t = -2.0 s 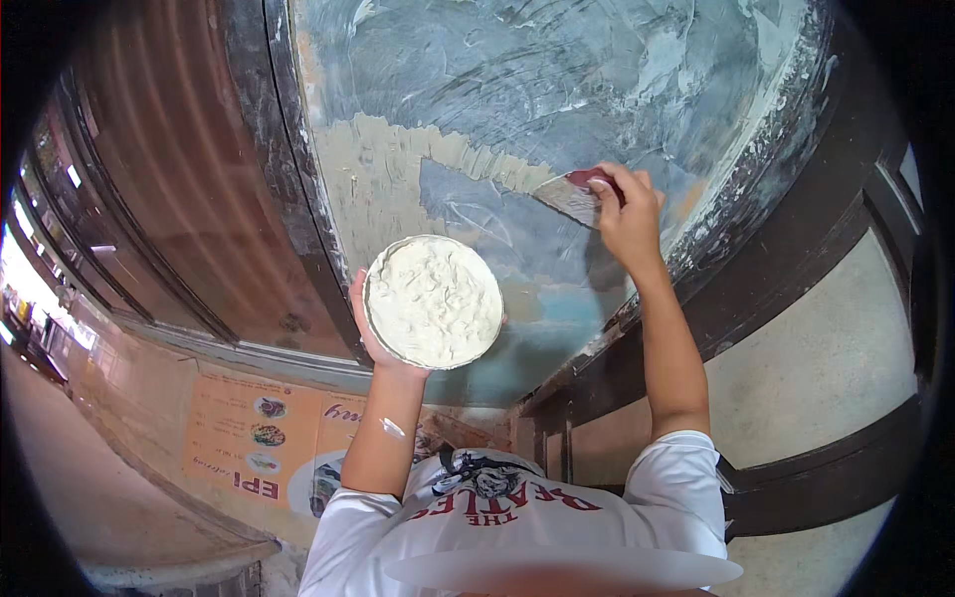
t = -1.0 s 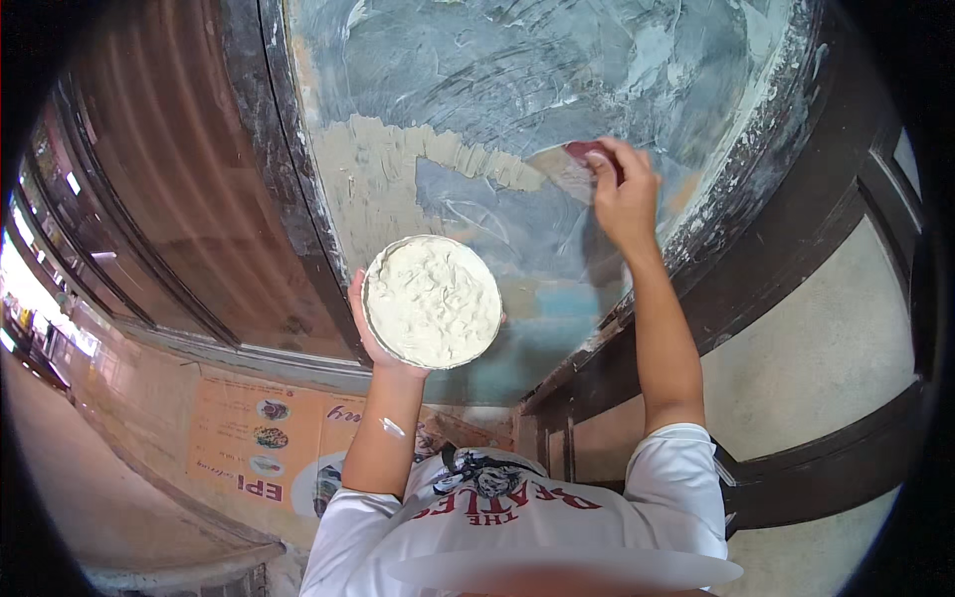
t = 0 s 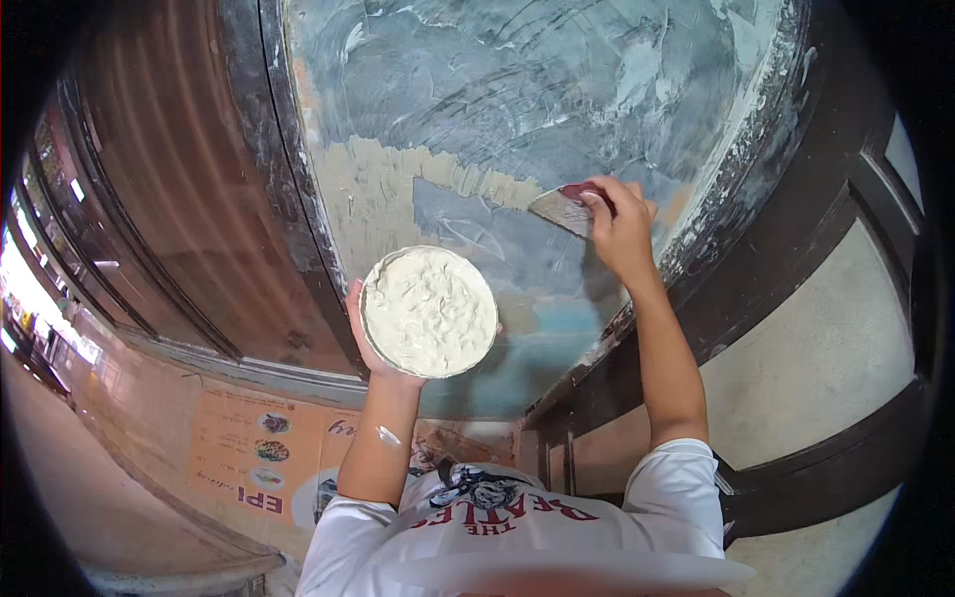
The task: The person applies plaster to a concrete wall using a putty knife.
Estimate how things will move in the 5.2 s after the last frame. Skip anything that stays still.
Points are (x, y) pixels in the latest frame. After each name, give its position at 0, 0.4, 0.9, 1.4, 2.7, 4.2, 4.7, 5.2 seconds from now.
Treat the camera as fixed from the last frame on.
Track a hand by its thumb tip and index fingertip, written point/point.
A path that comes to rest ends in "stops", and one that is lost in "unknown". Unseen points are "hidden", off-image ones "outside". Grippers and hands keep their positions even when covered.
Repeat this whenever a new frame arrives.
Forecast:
round tub of white plaster: (430, 312) (451, 305) (451, 307) (464, 313) (433, 322) (485, 332) (491, 337) (482, 350)
red putty knife: (570, 207) (552, 236) (550, 248) (527, 237) (577, 191) (581, 263) (568, 263) (586, 220)
left hand: (351, 282)/(415, 249) (365, 267)/(431, 236) (365, 267)/(431, 237) (388, 270)/(451, 244) (354, 299)/(411, 264) (397, 300)/(459, 264) (405, 304)/(473, 269) (406, 322)/(465, 290)
right hand: (592, 189)/(594, 176) (584, 255)/(572, 247) (557, 297)/(555, 291) (547, 282)/(540, 271) (596, 185)/(595, 169) (589, 325)/(584, 313) (580, 306)/(575, 299) (605, 225)/(606, 213)

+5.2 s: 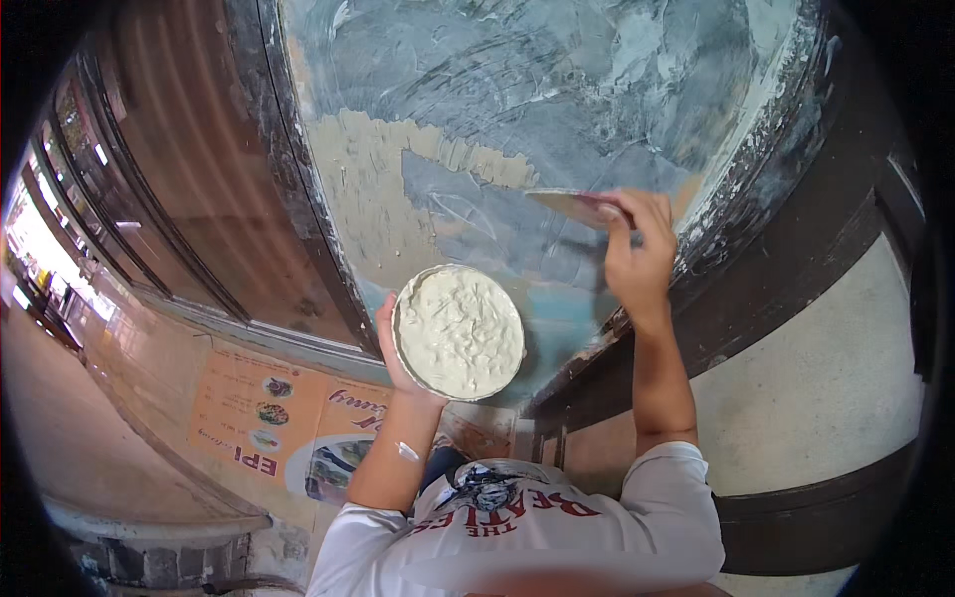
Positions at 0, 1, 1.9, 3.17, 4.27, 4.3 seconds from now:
round tub of white plaster: (458, 331) (420, 328) (435, 306) (421, 334) (423, 323) (424, 320)
red putty knife: (577, 206) (579, 166) (561, 218) (557, 223) (579, 182) (586, 172)
left hand: (385, 295)/(448, 269) (342, 301)/(397, 270) (352, 273)/(415, 239) (358, 286)/(418, 271) (351, 288)/(407, 262) (352, 286)/(410, 260)
right hand: (599, 213)/(600, 200) (600, 161)/(600, 145) (604, 231)/(592, 224) (596, 236)/(587, 218) (601, 185)/(599, 175) (608, 179)/(605, 168)

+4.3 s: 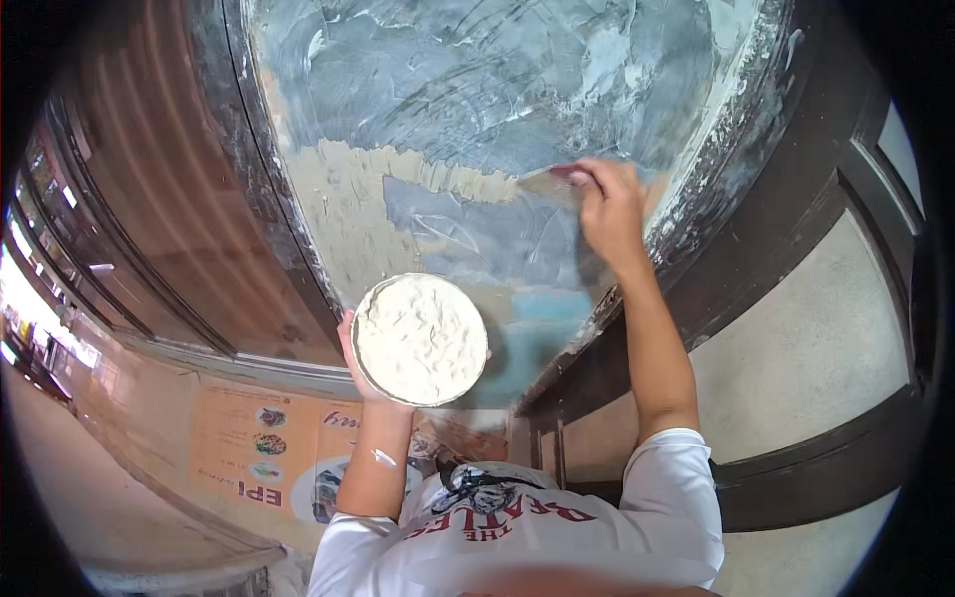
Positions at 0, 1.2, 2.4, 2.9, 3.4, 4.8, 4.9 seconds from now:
round tub of white plaster: (419, 339) (405, 330) (411, 326) (439, 321) (460, 334) (444, 348) (436, 344)
red putty knife: (557, 181) (497, 270) (558, 195) (554, 262) (561, 274) (509, 274) (504, 269)
left hand: (345, 314)/(397, 283) (330, 291)/(394, 262) (339, 303)/(397, 269) (357, 297)/(415, 261) (369, 310)/(428, 270) (357, 323)/(415, 286) (351, 319)/(406, 282)
right hand: (578, 186)/(574, 175) (511, 316)/(497, 306) (577, 181)/(576, 166) (586, 277)/(580, 274) (577, 322)/(571, 310) (536, 314)/(525, 314) (530, 309)/(521, 308)

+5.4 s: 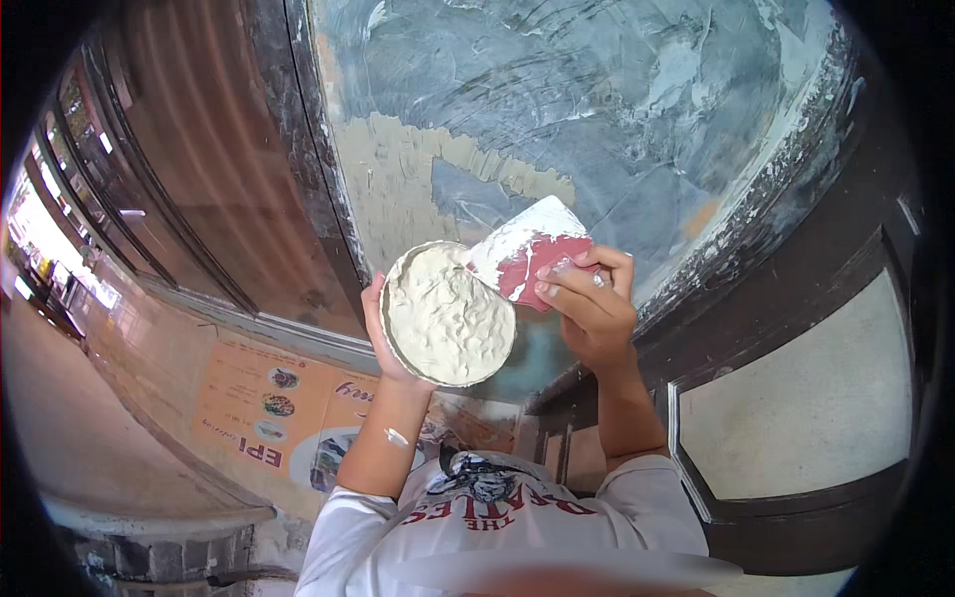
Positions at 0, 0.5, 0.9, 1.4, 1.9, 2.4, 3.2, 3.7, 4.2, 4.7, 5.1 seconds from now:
round tub of white plaster: (448, 313) (441, 310) (432, 303) (401, 319) (394, 316) (391, 317) (389, 317) (387, 316) (386, 319) stops
red putty knife: (528, 252) (521, 257) (506, 237) (486, 166) (479, 178) (485, 159) (489, 171) (475, 187) (484, 168) (489, 162) (494, 160)
left hand: (372, 275)/(434, 248) (372, 271)/(433, 248) (365, 274)/(419, 249) (337, 303)/(382, 274) (338, 301)/(377, 274) (330, 302)/(372, 273) unknown
right hand: (547, 298)/(539, 287) (540, 294)/(528, 290) (539, 246)/(536, 236) (506, 161)/(512, 148) (501, 163)/(504, 152) (506, 150)/(511, 140) (512, 157)/(518, 148) (497, 169)/(501, 158) (502, 158)/(506, 150) (509, 152)/(512, 143) (509, 149)/(521, 138)

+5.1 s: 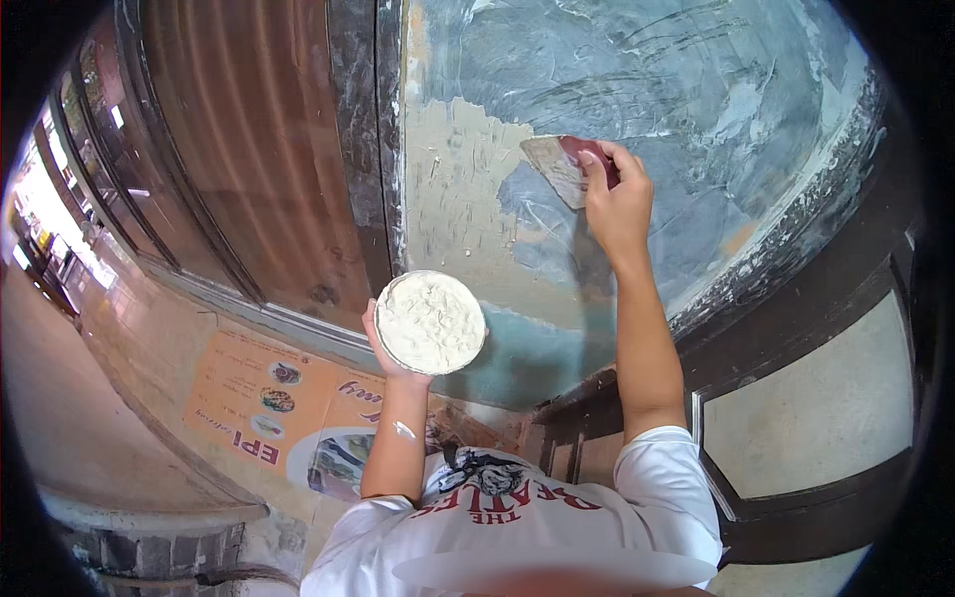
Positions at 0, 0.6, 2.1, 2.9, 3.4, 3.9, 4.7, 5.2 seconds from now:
round tub of white plaster: (430, 322) (425, 330) (424, 343) (431, 341) (435, 340) (429, 328) (418, 321) (416, 324)
red putty knife: (564, 164) (542, 191) (523, 306) (499, 322) (512, 315) (558, 226) (546, 184) (539, 191)
left hand: (365, 303)/(410, 275) (360, 312)/(405, 282) (360, 326)/(406, 297) unknown
right hand: (582, 155)/(591, 146) (571, 175)/(574, 166) (551, 319)/(543, 310) (521, 357)/(508, 351) (538, 318)/(536, 306) (580, 214)/(585, 207) (566, 171)/(569, 163) (563, 176)/(567, 170)

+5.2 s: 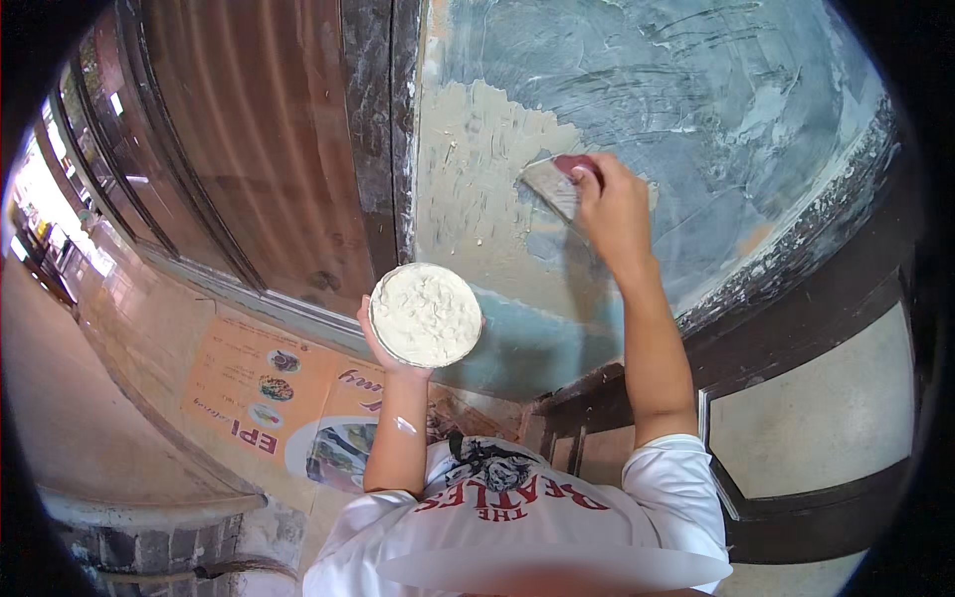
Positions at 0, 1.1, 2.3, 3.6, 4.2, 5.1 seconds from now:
round tub of white plaster: (425, 315) (418, 318) (416, 321) (500, 298) (530, 335) (446, 337)
red putty knife: (558, 181) (568, 175) (571, 171) (614, 240) (611, 221) (547, 183)
left hand: (359, 299)/(407, 268) (354, 304)/(400, 272) (352, 310)/(396, 276) (404, 245)/(479, 218) (444, 303)/(510, 266) (370, 321)/(420, 281)
right hand: (583, 167)/(587, 160) (593, 167)/(596, 158) (596, 162)/(598, 155) (624, 299)/(621, 286) (640, 236)/(642, 227) (566, 170)/(571, 168)

